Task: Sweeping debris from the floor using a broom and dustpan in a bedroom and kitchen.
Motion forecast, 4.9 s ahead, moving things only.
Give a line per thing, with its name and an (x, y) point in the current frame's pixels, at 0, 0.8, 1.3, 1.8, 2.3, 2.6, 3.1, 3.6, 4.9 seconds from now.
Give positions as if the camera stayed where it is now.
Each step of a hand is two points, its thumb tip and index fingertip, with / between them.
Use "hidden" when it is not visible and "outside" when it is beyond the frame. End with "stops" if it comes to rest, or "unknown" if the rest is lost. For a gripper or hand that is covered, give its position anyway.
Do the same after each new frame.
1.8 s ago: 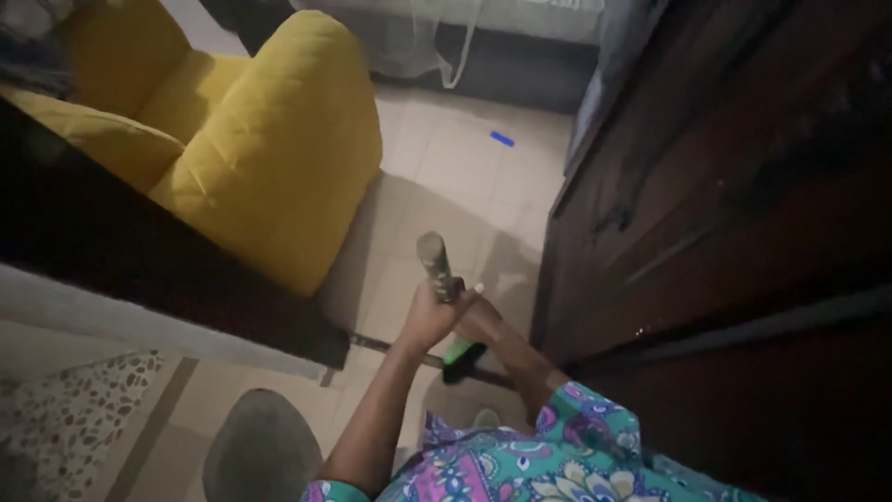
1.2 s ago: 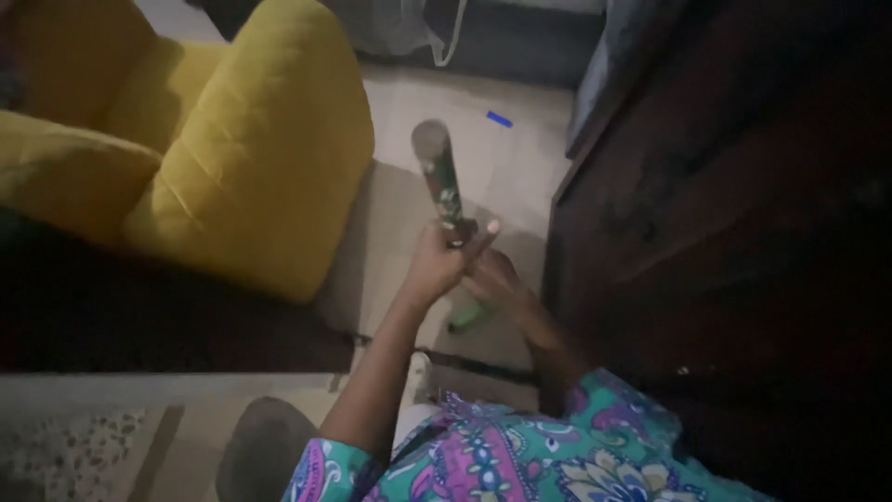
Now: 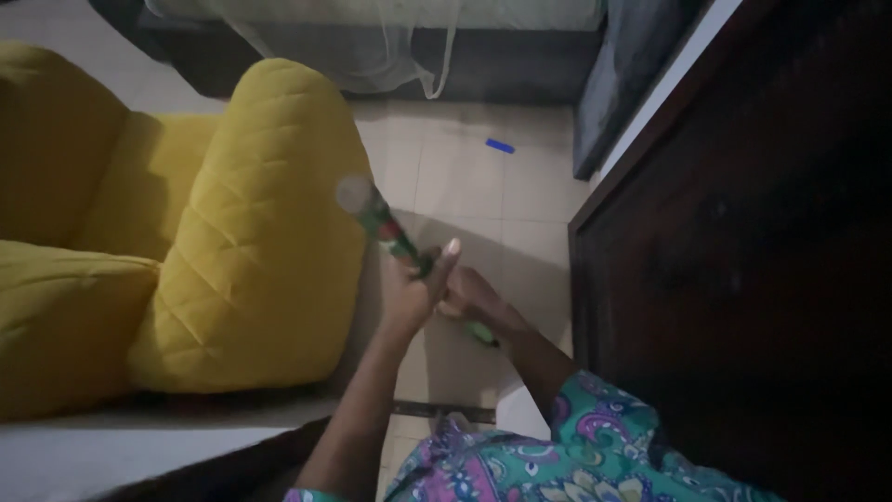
green broom with floral handle: (422, 268) (462, 204) (495, 154) (513, 181) (434, 125) (391, 72) (418, 137) (370, 110) (409, 263)
left hand: (455, 249)/(449, 266) (491, 172)/(480, 181) (535, 114)/(529, 131) (535, 156)/(529, 157) (453, 89)/(440, 109) (420, 13)/(413, 39) (425, 75)/(423, 83) (386, 48)/(383, 70) (412, 197)/(420, 210)
right hand: (426, 287)/(423, 266) (467, 246)/(455, 232) (511, 169)/(512, 170) (521, 197)/(517, 193) (417, 185)/(402, 167) (414, 122)/(403, 119) (418, 144)/(417, 143) (389, 144)/(368, 146) (408, 252)/(408, 249)

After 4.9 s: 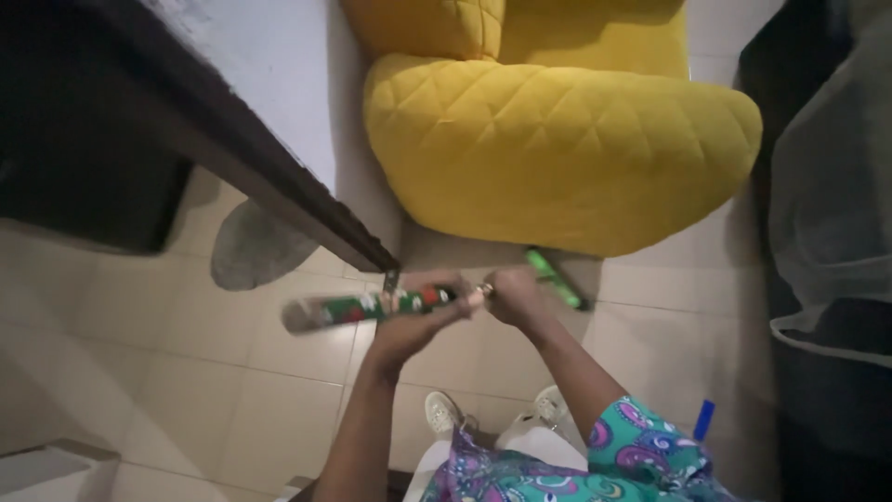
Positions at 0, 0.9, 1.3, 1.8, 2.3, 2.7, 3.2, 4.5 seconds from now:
green broom with floral handle: (443, 296) (337, 333) (367, 337) (352, 311) (326, 331) (301, 314) (400, 328) (413, 278)
left hand: (480, 299)/(469, 309) (345, 315)/(340, 334) (368, 328)/(357, 333) (358, 303)/(348, 317) (340, 317)/(341, 332) (311, 294)/(307, 320) (414, 314)/(412, 340) (428, 295)/(424, 297)
right hand: (484, 295)/(489, 294) (380, 319)/(387, 310) (391, 308)/(391, 302) (369, 287)/(375, 281) (364, 340)/(366, 330) (360, 325)/(367, 314) (459, 350)/(454, 341) (383, 327)/(370, 319)

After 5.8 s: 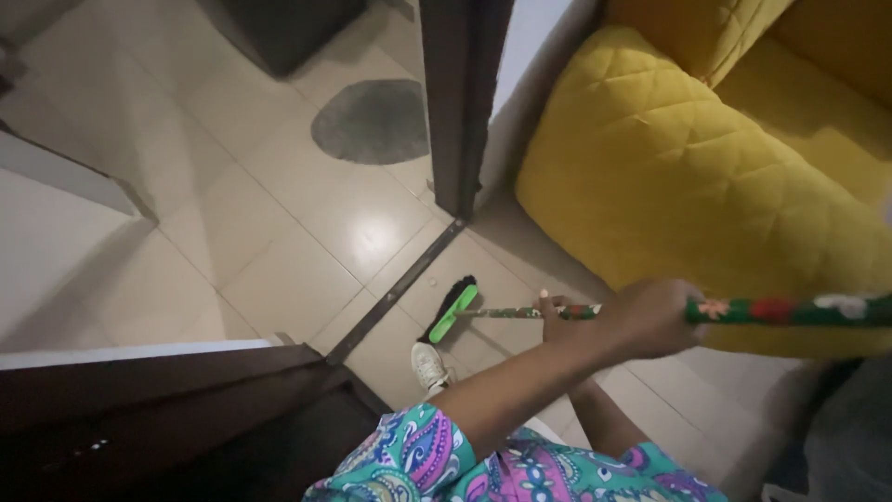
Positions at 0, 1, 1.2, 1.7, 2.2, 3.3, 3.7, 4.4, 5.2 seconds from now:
green broom with floral handle: (592, 312) (560, 314) (533, 283) (486, 209) (344, 140) (47, 171) (19, 258) outside outside
left hand: (701, 324)/(690, 331) (661, 350)/(648, 339) (641, 305)/(635, 304) (505, 204)/(490, 222) (342, 118)/(339, 128) (22, 104)/(29, 146) (9, 205)/(28, 222) outside outside
right hand: (541, 295)/(539, 307) (497, 286)/(491, 289) (467, 260)/(465, 272) (435, 254)/(441, 230) (293, 203)/(315, 215) (87, 223)/(79, 207) (87, 249)/(89, 246) outside outside

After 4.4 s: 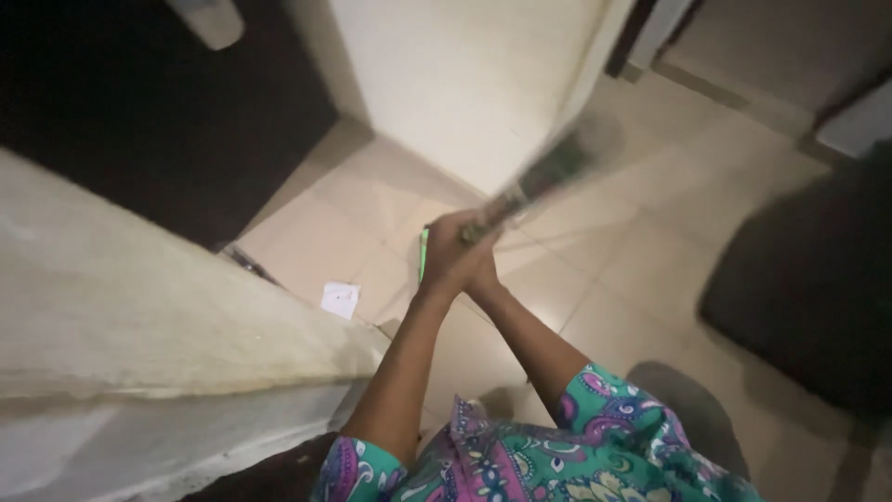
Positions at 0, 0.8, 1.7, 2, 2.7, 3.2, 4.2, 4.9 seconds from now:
green broom with floral handle: (474, 231) (420, 150) (326, 131) (269, 114) (208, 163) (178, 167) (50, 229) outside
white piece of paper: (339, 298) (339, 298) (339, 298) (339, 298) (306, 232) (259, 135) (142, 205) hidden
small crumpled black plastic bag: hidden (219, 313) (219, 313) (219, 313) (219, 313) (219, 313) (219, 313) (46, 378)
silver and yellow wrapper: hidden (255, 318) (255, 318) (255, 318) (255, 318) (255, 318) (255, 318) (32, 346)
small red and white packet: hidden (251, 280) (251, 280) (251, 280) hidden hidden hidden (56, 337)
left hand: (498, 228)/(489, 233) (439, 129)/(430, 136) (346, 90)/(348, 106) (282, 63)/(287, 79) (197, 101)/(212, 125) (133, 88)/(162, 106) outside/(10, 180) outside
right hand: (439, 252)/(445, 247) (410, 193)/(406, 188) (352, 161)/(340, 157) (300, 153)/(276, 137) (241, 202)/(223, 206) (250, 185)/(241, 196) (156, 244)/(142, 257) (23, 270)/(8, 278)

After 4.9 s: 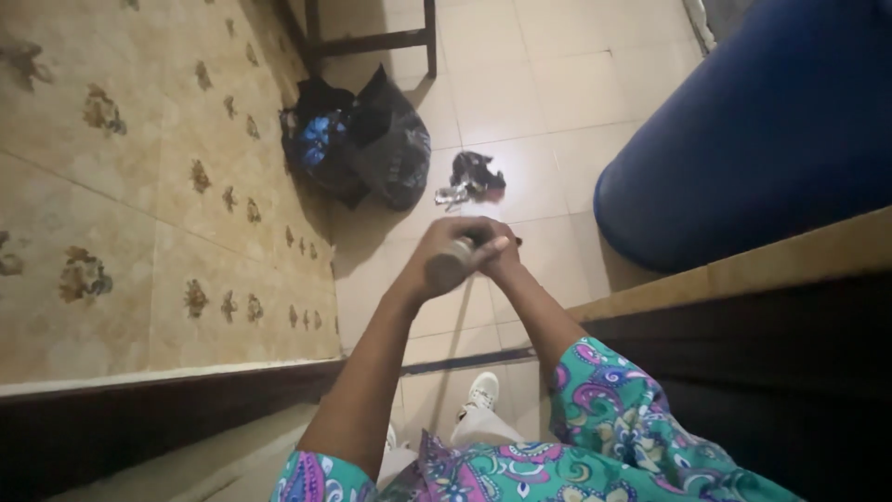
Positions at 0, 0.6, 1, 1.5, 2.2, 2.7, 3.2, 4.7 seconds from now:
green broom with floral handle: (454, 259) (437, 214) (431, 159) (420, 83) (489, 46) (515, 100) (500, 8) outside
small crumpled black plastic bag: (475, 172) (482, 136) stops
silver and yellow wrapper: (450, 195) (453, 8) stops
small crumpled foil wrapper: (487, 366) (487, 366) (487, 366) (487, 366) (487, 366) (528, 253) hidden hidden
small red and white packet: (492, 195) (504, 158) (504, 158) (504, 158) (504, 158) (504, 158) hidden hidden
left hand: (505, 242)/(494, 247) (481, 216)/(470, 235) (462, 142)/(451, 169) (452, 54)/(449, 74) outside/(487, 14) (529, 44)/(509, 73) outside outside
right hand: (458, 244)/(461, 229) (440, 257)/(435, 245) (439, 210)/(443, 202) (438, 95)/(433, 102) (494, 152)/(495, 152) (496, 159)/(502, 143) (480, 97)/(482, 82) (517, 17)/outside

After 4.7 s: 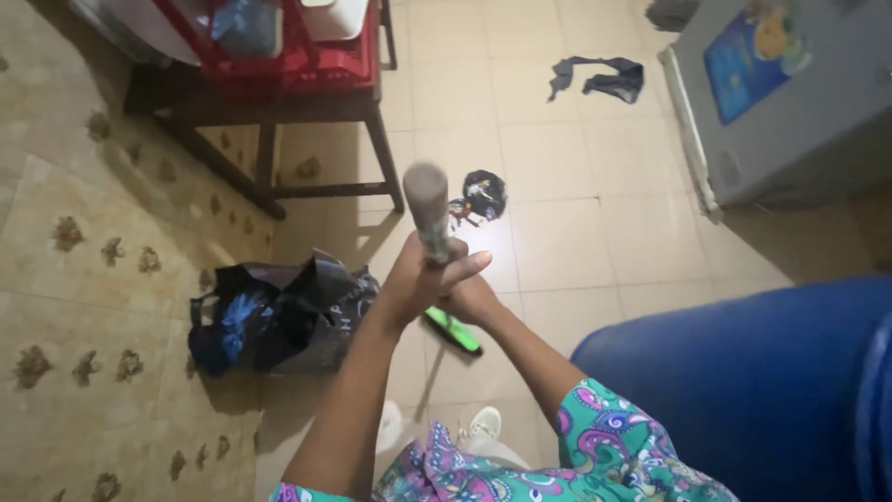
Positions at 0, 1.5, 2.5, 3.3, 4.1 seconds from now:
green broom with floral handle: (438, 251) (490, 65) (528, 36) (476, 12) outside
small crumpled black plastic bag: (484, 192) (517, 92) (536, 66) (529, 78) (529, 78)
silver and yellow wrapper: (459, 212) (459, 212) (459, 212) hidden outside
small crumpled foil wrapper: hidden hidden outside (492, 8) (492, 8)
left hand: (485, 259)/(447, 274) (518, 2)/(506, 30) outside outside outside
right hand: (434, 291)/(430, 265) (474, 112)/(473, 107) (530, 67)/(526, 61) (460, 61)/(459, 51) outside

